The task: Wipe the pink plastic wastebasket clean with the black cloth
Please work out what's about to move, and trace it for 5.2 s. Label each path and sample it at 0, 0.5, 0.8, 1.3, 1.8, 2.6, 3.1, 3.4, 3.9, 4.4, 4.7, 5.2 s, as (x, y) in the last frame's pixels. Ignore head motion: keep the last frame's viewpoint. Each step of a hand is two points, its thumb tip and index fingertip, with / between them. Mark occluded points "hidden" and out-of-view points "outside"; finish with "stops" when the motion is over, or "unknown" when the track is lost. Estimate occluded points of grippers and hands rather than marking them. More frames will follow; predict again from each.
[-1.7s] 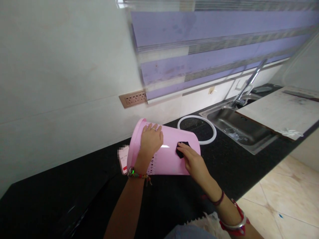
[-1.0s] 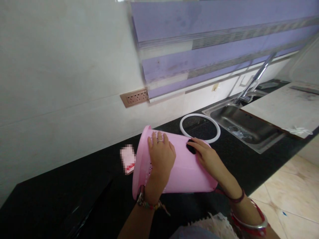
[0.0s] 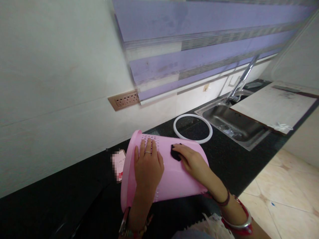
black cloth: (175, 153) (181, 153) (180, 153) (180, 153) (170, 168) (169, 161) (171, 149) (169, 150) (163, 150) (168, 163) (176, 159) (179, 171)
left hand: (157, 151)/(155, 140) (153, 150)/(152, 139) (152, 150)/(152, 139) (151, 151)/(151, 140) (151, 152)/(151, 139) (150, 154)/(150, 142) (151, 154)/(151, 144) (150, 154)/(151, 144) (150, 156)/(151, 145) (151, 156)/(150, 143) (152, 156)/(152, 143) (152, 152)/(152, 141)
right hand: (182, 156)/(172, 151) (187, 155)/(177, 150) (186, 155)/(176, 149) (186, 155)/(177, 149) (183, 174)/(168, 167) (179, 163)/(164, 158) (175, 151)/(163, 148) (172, 150)/(161, 148) (172, 150)/(159, 149) (178, 165)/(164, 161) (187, 166)/(173, 157) (191, 178)/(176, 168)

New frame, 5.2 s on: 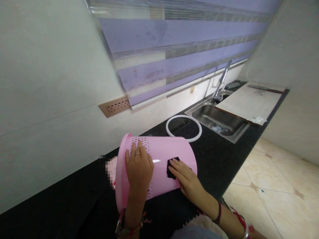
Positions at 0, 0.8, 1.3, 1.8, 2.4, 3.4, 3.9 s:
pink plastic wastebasket: (156, 168) (154, 167) (153, 167) (149, 169) stops
black cloth: (172, 169) (191, 166) (193, 161) (192, 156) (195, 162) (194, 160) (192, 156)
left hand: (145, 153)/(145, 143) (145, 150)/(144, 140) (160, 144)/(153, 138) (161, 146)/(157, 138) (161, 148)/(157, 140) stops
right hand: (183, 173)/(169, 165) (199, 169)/(187, 160) (201, 164)/(190, 157) (201, 161)/(190, 156) (201, 161)/(191, 155) (200, 161)/(190, 156) (200, 161)/(188, 155)

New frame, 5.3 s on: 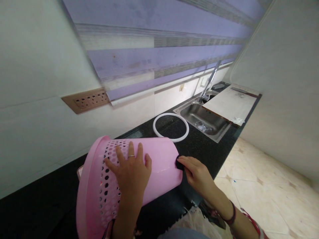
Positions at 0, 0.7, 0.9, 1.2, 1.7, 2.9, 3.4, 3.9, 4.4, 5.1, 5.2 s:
pink plastic wastebasket: (128, 181) (127, 180) (127, 180) (127, 180) (126, 179) (125, 179) (127, 179) (126, 178) (127, 177) (127, 176) (126, 172)

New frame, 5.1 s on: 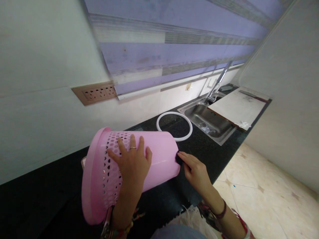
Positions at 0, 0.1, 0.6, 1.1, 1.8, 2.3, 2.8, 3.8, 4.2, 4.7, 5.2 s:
pink plastic wastebasket: (130, 169) (129, 165) (128, 162) (127, 161) (127, 163) (126, 164) (126, 165) (125, 165) (125, 165) (125, 166) (124, 168)
black cloth: (178, 159) (180, 163) (180, 170) (177, 167) (179, 164) (179, 159) (179, 160) (177, 156) (177, 156) (188, 153) (180, 153)
left hand: (145, 146)/(141, 136) (145, 143)/(141, 135) (144, 137)/(143, 132) (145, 137)/(143, 131) (145, 138)/(143, 132) (145, 139)/(143, 133) (145, 139)/(143, 133) (144, 140)/(143, 133) stops
right hand: (186, 161)/(175, 153) (188, 165)/(177, 157) (188, 172)/(175, 164) (185, 168)/(172, 161) (187, 164)/(174, 156) (187, 161)/(175, 155) (186, 161)/(175, 155) (185, 160)/(173, 153) (186, 159)/(173, 152) (190, 153)/(183, 146) (182, 154)/(177, 152)

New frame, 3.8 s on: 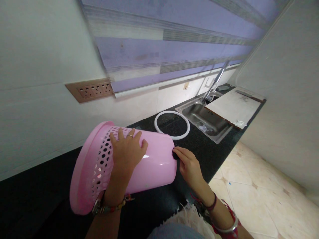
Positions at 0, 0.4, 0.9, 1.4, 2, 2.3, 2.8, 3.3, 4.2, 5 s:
pink plastic wastebasket: (123, 165) (123, 165) (122, 166) (121, 167) (120, 167) (119, 166) (120, 168) (119, 167) (119, 169) (131, 165)
black cloth: (175, 155) (176, 155) (186, 152) (178, 152) (183, 165) (182, 163) (183, 166) (182, 160) (177, 162) (180, 156)
right hand: (183, 158)/(171, 152) (184, 158)/(171, 151) (188, 152)/(181, 145) (180, 153)/(175, 151) (177, 156)/(176, 158) (177, 154)/(176, 158) (177, 156)/(178, 159) (176, 152)/(178, 156) (177, 157)/(174, 156) (181, 154)/(177, 152)

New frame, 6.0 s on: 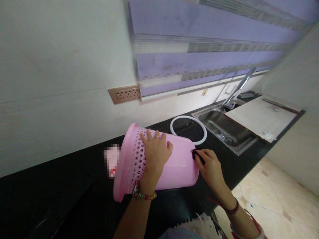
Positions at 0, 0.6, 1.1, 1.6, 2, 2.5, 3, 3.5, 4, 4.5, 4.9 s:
pink plastic wastebasket: (156, 162) (155, 162) (154, 164) (154, 164) (154, 164) (154, 165) (153, 163) (154, 163) (155, 159) (154, 154) (153, 152)
black cloth: (196, 155) (197, 157) (197, 156) (200, 161) (196, 157) (195, 160) (195, 152) (192, 161) (191, 158) (182, 152) (177, 150)
left hand: (168, 141)/(164, 135) (167, 140)/(164, 135) (167, 142)/(164, 137) (167, 143)/(164, 137) (167, 142)/(164, 137) (166, 143)/(163, 137) (166, 142)/(164, 136) (166, 141)/(163, 135) (164, 134)/(168, 131) (147, 135)/(147, 126) (147, 133)/(148, 126)
right hand: (196, 156)/(192, 154) (197, 155)/(193, 153) (198, 154)/(194, 152) (200, 158)/(196, 156) (196, 154)/(192, 152) (196, 155)/(192, 153) (197, 153)/(192, 152) (194, 159)/(188, 155) (192, 163)/(186, 156) (181, 159)/(175, 153) (176, 157)/(170, 152)

